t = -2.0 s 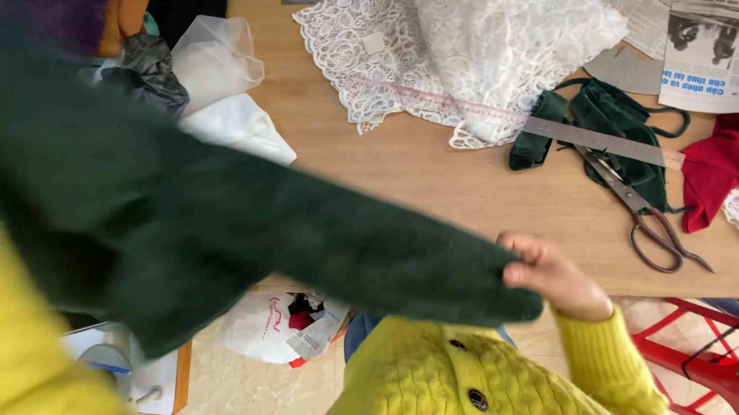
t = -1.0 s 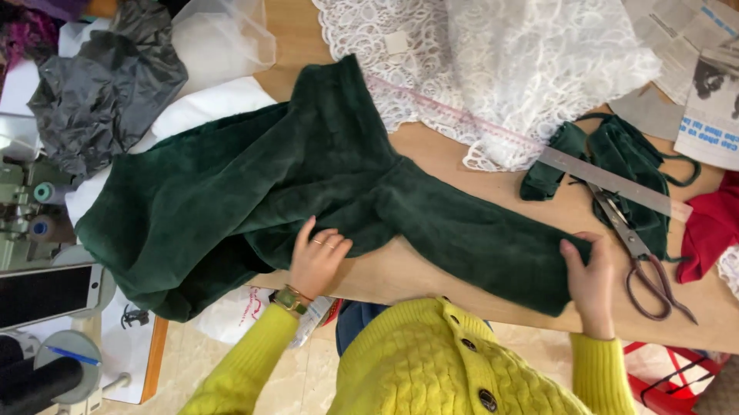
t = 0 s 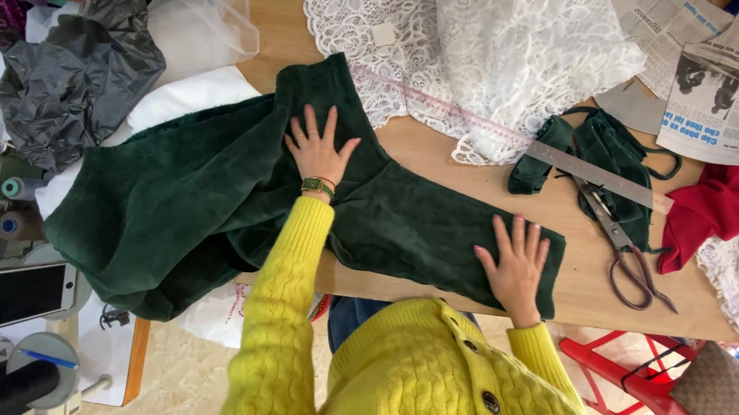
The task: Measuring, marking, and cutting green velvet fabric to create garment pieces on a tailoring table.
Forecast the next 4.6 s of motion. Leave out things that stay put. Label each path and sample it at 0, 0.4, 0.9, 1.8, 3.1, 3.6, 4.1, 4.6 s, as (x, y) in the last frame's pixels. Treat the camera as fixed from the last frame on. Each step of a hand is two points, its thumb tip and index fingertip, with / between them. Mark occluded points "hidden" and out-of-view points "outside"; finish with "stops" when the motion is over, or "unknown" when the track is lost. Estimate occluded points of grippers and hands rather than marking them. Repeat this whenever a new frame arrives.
green velvet garment: (289, 196) (278, 194) (264, 197) (290, 184) (318, 201) (309, 214) (353, 212) (336, 202)
left hand: (357, 140)/(331, 108) (341, 142)/(287, 129) (310, 166)/(296, 151) (144, 260)/(108, 240) (258, 251)/(239, 219) (341, 265)/(351, 249) (353, 235)/(353, 196) (383, 252)/(379, 208)
right hand: (475, 249)/(495, 218) (496, 253)/(530, 228) (334, 171)/(335, 131) (300, 150)/(307, 112) (305, 150)/(309, 113) (333, 292)/(317, 236) (427, 267)/(435, 255) (472, 256)/(481, 243)

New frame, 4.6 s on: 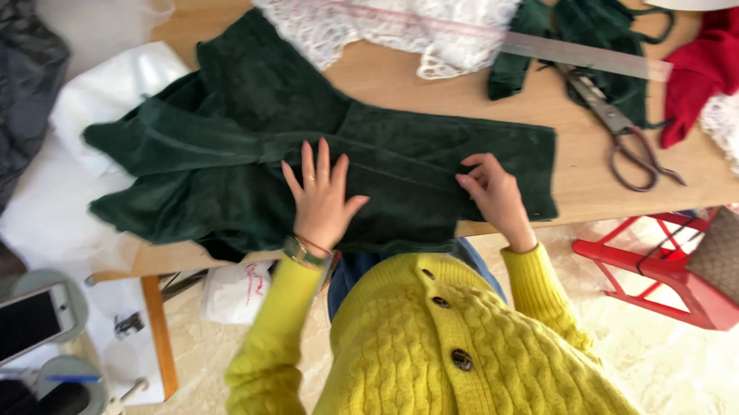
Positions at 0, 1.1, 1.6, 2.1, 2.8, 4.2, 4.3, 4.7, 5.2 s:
long clear plastic ruler: (485, 38) (485, 38) (485, 38) (485, 38) (474, 27) (484, 64) (491, 67) (491, 85) (477, 141)
white square tailor's chalk: outside outside outside outside (447, 23) (555, 107) (560, 116) (577, 138) (557, 172)
left hand: (366, 200)/(349, 155) (458, 219)/(455, 169) (463, 210)/(460, 166) (470, 194)/(453, 166) (477, 186)/(460, 159) (413, 143)/(421, 132) (418, 132)/(427, 123) (566, 134)/(588, 134) (490, 161)/(505, 164)
right hand: (459, 181)/(465, 165) (491, 90)/(487, 65) (420, 27)/(405, 11) outside (454, 20)/(457, 13) (558, 107)/(560, 115) (563, 115)/(562, 124) (580, 135)/(575, 144) (558, 172)/(554, 176)

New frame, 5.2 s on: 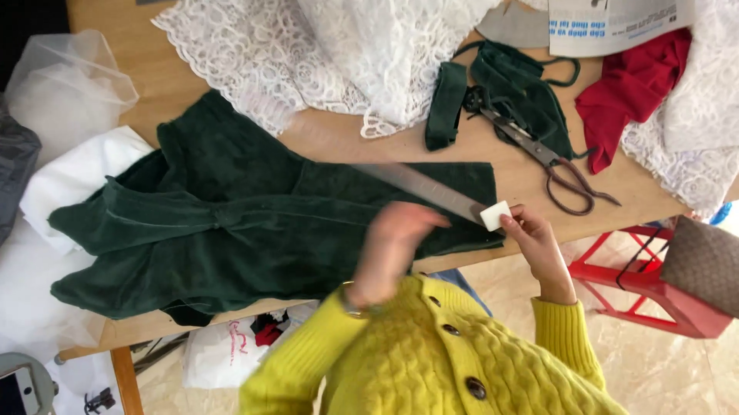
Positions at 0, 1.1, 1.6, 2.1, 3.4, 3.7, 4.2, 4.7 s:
long clear plastic ruler: (427, 190) (386, 200) (433, 213) (573, 200) (469, 244) (380, 201) stops
white square tailor's chalk: (495, 216) (537, 166) (497, 237) (571, 277) (500, 273) (514, 199) (540, 164) (546, 157)
left hand: (424, 215)/(439, 216) (300, 203)/(294, 196) (374, 181)/(375, 172) (473, 270)/(493, 236) (431, 213)/(440, 199) (315, 202)/(315, 197) (310, 199)/(306, 191) (311, 199)/(301, 192)
right hand: (497, 214)/(495, 218) (541, 172)/(541, 172) (488, 239)/(489, 234) (578, 277)/(571, 278) (497, 271)/(499, 269) (525, 199)/(524, 199) (546, 170)/(553, 164) (544, 164)/(550, 159)

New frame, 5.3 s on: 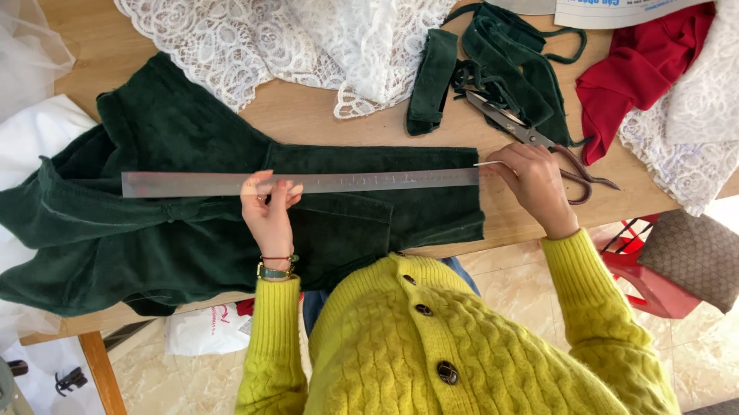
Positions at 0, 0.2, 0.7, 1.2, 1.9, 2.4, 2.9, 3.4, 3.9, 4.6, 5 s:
long clear plastic ruler: (341, 182) (340, 181) (349, 179) (343, 179) (210, 196) (131, 177) (156, 156) (172, 146) (176, 138) (209, 124) (217, 130)
white square tailor's chalk: (487, 164) (481, 163) (446, 166) (328, 164) (457, 140) (329, 165) (303, 165) (245, 154) (254, 143) (213, 120) outside
white lace fabric: (289, 46) (289, 46) (289, 46) (289, 46) (289, 46) (289, 46) (289, 46) (289, 46) (289, 46) (289, 46) outside
left hand: (282, 181)/(270, 173) (280, 178)/(268, 169) (280, 175)/(271, 166) (282, 172)/(277, 169) (165, 192)/(144, 174) (80, 172)/(60, 159) (99, 138)/(88, 125) (113, 123)/(104, 113) (113, 109)/(106, 99) (150, 82)/(144, 67) (146, 80)/(132, 73)
right hand: (484, 164)/(487, 161) (478, 163)/(483, 163) (444, 167)/(445, 166) (325, 166)/(324, 166) (454, 145)/(458, 134) (333, 165)/(329, 162) (307, 167)/(305, 167) (251, 154)/(247, 154) (260, 144)/(266, 148) (216, 121)/(228, 126) outside

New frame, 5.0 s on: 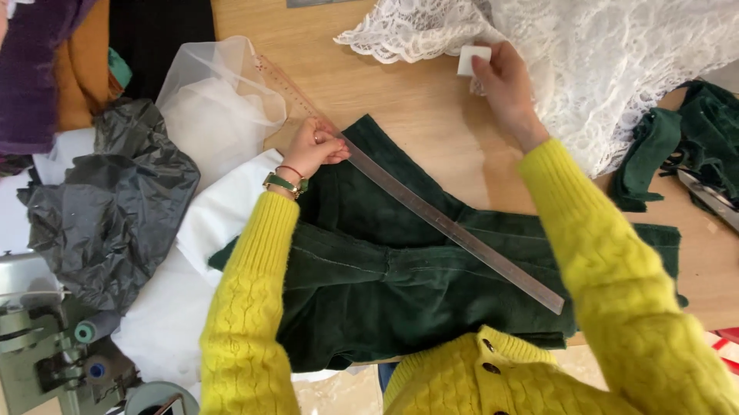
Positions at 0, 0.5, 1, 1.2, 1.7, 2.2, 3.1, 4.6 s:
long clear plastic ruler: (398, 190) (394, 189) (391, 185) (391, 186) (395, 187) (396, 178) (459, 141) (538, 165)
white square tailor's chalk: (473, 61) (447, 211) (412, 183) (396, 167) (341, 105) (465, 252) (505, 184) (531, 169)
white lace fabric: (566, 69) (544, 69) stops
left hand: (343, 141)/(330, 133) (341, 137)/(329, 124) (347, 135)/(334, 123) (347, 134)/(335, 124) (349, 135)/(337, 127) (333, 124)/(321, 115) (454, 331)/(444, 301) (672, 324)/(674, 286)
right hand: (475, 63)/(475, 59) (449, 215)/(454, 218) (413, 187)/(419, 190) (397, 170)/(403, 173) (341, 104)/(352, 109) (460, 245)/(465, 247) (510, 183)/(521, 181) outside

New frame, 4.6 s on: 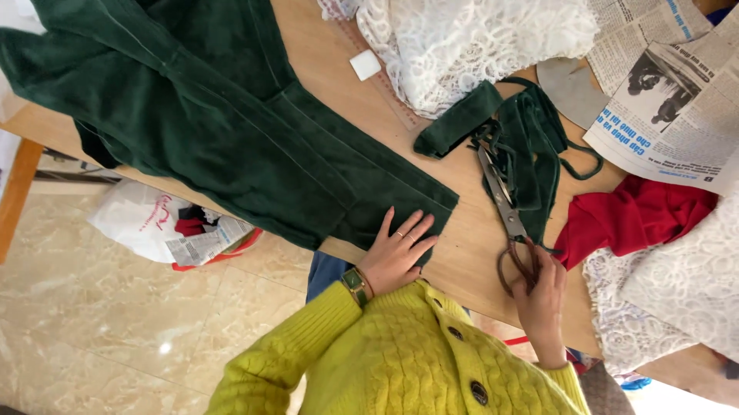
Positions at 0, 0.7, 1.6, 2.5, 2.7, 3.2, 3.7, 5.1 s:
long clear plastic ruler: (372, 63) (372, 63) (335, 28) (289, 216) (313, 190) (285, 144) (283, 120) (300, 128)
white square tailor's chalk: (365, 65) (365, 65) (365, 64) (437, 243) (438, 239) (503, 223) (466, 218) (405, 180)
left hand: (421, 271)/(434, 235) (431, 268)/(419, 259) (350, 236)/(354, 233) (315, 225)/(330, 205) (314, 212)/(325, 194) (296, 155)/(291, 136) (306, 135)/(298, 121) (321, 141)/(314, 131)
right hand: (523, 282)/(537, 248) (512, 262)/(531, 234) (358, 79)/(375, 63) (436, 247)/(434, 255) (433, 241)/(438, 251) (490, 220)/(500, 229) (468, 222)/(471, 221) (406, 182)/(407, 185)

